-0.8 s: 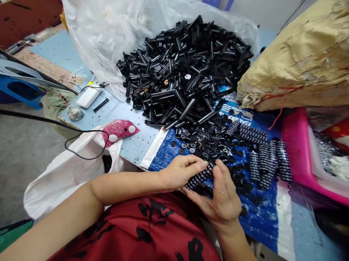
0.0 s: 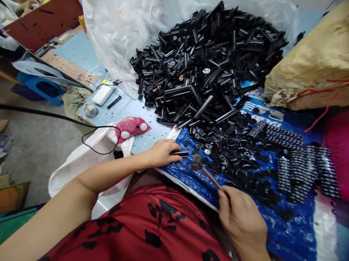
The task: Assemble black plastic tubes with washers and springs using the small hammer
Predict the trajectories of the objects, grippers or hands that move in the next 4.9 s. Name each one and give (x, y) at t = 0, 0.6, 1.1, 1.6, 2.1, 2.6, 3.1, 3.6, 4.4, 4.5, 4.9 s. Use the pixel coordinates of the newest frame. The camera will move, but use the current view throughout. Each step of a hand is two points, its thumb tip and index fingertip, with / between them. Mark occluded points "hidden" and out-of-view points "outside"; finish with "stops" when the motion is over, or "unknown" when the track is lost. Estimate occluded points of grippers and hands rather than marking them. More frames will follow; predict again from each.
small hammer: (214, 182) (187, 183) (202, 182) (209, 186) stops
black studded spring roller: (284, 175) (284, 175) (284, 175) (289, 173) (296, 199) (242, 186) (232, 185) (237, 177) (198, 189) (199, 189) (203, 196)
black plastic tube: hidden hidden hidden hidden (191, 132) (179, 146) (173, 129) (223, 172) (190, 191) (192, 192) (199, 192)
black washer: hidden hidden hidden hidden hidden hidden hidden hidden (212, 184) (211, 184) (219, 182)
left hand: (182, 160)/(181, 154) (184, 163)/(178, 154) (135, 164)/(137, 159) (210, 108)/(205, 106) (195, 139)/(191, 139) (175, 143)/(171, 142) (177, 134)/(178, 131) (242, 191)/(232, 181) (206, 205)/(194, 192) (201, 207)/(193, 191) (203, 207)/(207, 198)
right hand: (222, 195)/(225, 187) (191, 187)/(189, 176) (206, 187)/(208, 180) (283, 186)/(296, 184) (309, 200)/(292, 182) (264, 176)/(238, 171) (250, 172)/(227, 167) (259, 176)/(231, 160) (220, 169)/(215, 161) (218, 170)/(214, 161) (226, 177)/(224, 158)

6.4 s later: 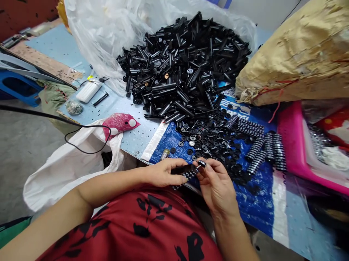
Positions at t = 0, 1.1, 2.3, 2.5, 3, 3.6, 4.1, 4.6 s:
small hammer: (192, 170) (192, 170) (185, 156) (190, 157) (171, 167) (182, 168) (194, 169) (194, 169)
black studded spring roller: (184, 176) (181, 166) (165, 141) (165, 143) (167, 145) hidden hidden hidden
black studded spring roller: (257, 162) (257, 162) (257, 162) (257, 162) (257, 162) (257, 162) (257, 162) (264, 161)
left hand: (187, 182)/(192, 175) (187, 156)/(186, 159) (170, 153)/(163, 145) (171, 153)/(163, 145) (170, 152)/(165, 145) (123, 166)/(124, 159) (175, 119)/(174, 120) (178, 131)/(170, 133)
right hand: (206, 165)/(204, 163) (175, 176)/(191, 157) (188, 160)/(189, 152) (190, 162)/(190, 152) (175, 170)/(174, 162) (185, 172)/(187, 163) (262, 174)/(274, 174) (256, 171)/(267, 165)

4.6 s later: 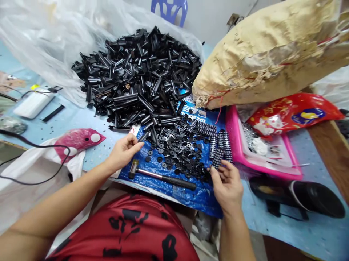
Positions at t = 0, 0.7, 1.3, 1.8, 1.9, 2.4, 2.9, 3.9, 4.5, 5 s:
small hammer: (162, 178) (162, 178) (162, 178) (162, 178) (162, 178) (160, 180) (158, 166) (164, 179) (168, 180) (168, 180)
black studded spring roller: (217, 159) (183, 174) (171, 166) (160, 174) (159, 175) (142, 154) (135, 152) hidden hidden hidden
black studded spring roller: hidden (211, 148) (211, 148) (211, 148) (211, 148) (211, 148) (211, 148) (211, 148) (216, 156) (183, 171)
black plastic tube: (142, 138) (152, 161) (160, 165) hidden hidden hidden hidden hidden hidden hidden
black plastic tube: hidden hidden hidden hidden hidden hidden hidden hidden (156, 137) (152, 157)
left hand: (143, 144)/(136, 147) (155, 168)/(155, 160) (172, 175)/(167, 174) (165, 158)/(167, 166) (165, 163)/(166, 166) (147, 158)/(147, 154) (140, 161)/(135, 155) (120, 163)/(123, 161) (156, 143)/(148, 147) (158, 153)/(156, 157)
right hand: (211, 169)/(220, 161) (196, 155)/(181, 159) (165, 180)/(187, 146) (155, 187)/(172, 165) (156, 185)/(170, 165) (160, 183)/(165, 170) (162, 173)/(162, 163) (181, 176)/(184, 169) (216, 159)/(219, 152) (191, 157)/(179, 155)

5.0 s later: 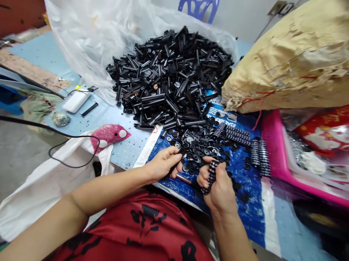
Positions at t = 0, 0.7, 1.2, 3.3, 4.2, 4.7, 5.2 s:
black studded spring roller: (210, 177) (192, 175) (187, 177) hidden hidden hidden hidden
black studded spring roller: (264, 158) (264, 158) (264, 158) (258, 157) (219, 171) (198, 175) (199, 171)
black plastic tube: (178, 157) (189, 166) hidden hidden hidden hidden hidden
black plastic tube: hidden hidden hidden hidden (193, 121) (163, 157) (186, 157)
left hand: (186, 154)/(181, 158) (199, 171)/(194, 175) (195, 165)/(194, 172) unknown
right hand: (223, 163)/(204, 159) (182, 189)/(212, 164) (178, 189)/(205, 168) (252, 167)/(267, 169) (235, 161)/(213, 157) (207, 162)/(192, 158) (213, 160)/(196, 155)

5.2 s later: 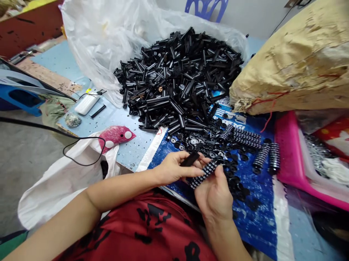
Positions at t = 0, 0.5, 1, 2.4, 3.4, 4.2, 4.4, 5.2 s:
small hammer: (189, 183) (189, 183) (189, 183) (179, 186) (192, 187) stops
black studded spring roller: (203, 174) (194, 177) (188, 178) (148, 157) hidden hidden hidden hidden
black studded spring roller: (261, 157) (261, 157) (261, 157) (261, 157) (265, 153) (213, 174) (209, 179) (190, 178)
black plastic tube: hidden hidden hidden hidden (176, 123) (179, 153) (183, 156) (187, 163)
left hand: (203, 172)/(196, 167) (198, 171)/(192, 177) (197, 170)/(195, 170) (149, 165)/(147, 160) (169, 126)/(169, 127) (188, 159)/(185, 156) (192, 158)/(188, 163) (189, 156)/(190, 170)
right hand: (217, 163)/(200, 158) (183, 191)/(211, 168) (179, 188)/(203, 170) (187, 191)/(185, 184) (254, 159)/(268, 157) (225, 160)/(207, 157) (223, 164)/(205, 157) (180, 191)/(205, 167)

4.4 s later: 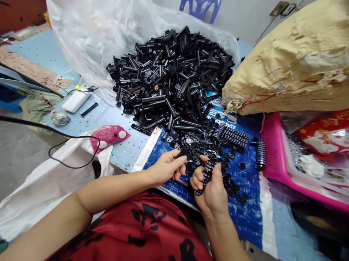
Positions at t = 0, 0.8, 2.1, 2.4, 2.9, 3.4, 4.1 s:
small hammer: (189, 186) (189, 186) (183, 174) (167, 185) (186, 186) (189, 184) (189, 184)
black studded spring roller: (204, 178) (187, 177) (161, 154) (159, 156) (99, 181) hidden hidden
black plastic tube: (180, 156) (184, 163) hidden hidden hidden hidden hidden
black plastic tube: hidden hidden hidden hidden hidden (143, 133) (135, 145)
left hand: (189, 158)/(184, 162) (186, 156)/(187, 169) (164, 164)/(158, 158) (164, 165)/(158, 157) (126, 155)/(128, 150) (139, 136)/(137, 138) (144, 139)/(140, 137)
right hand: (219, 163)/(201, 156) (177, 190)/(203, 166) (190, 183)/(190, 173) (180, 191)/(178, 181) (189, 190)/(193, 181) (251, 158)/(261, 154) unknown

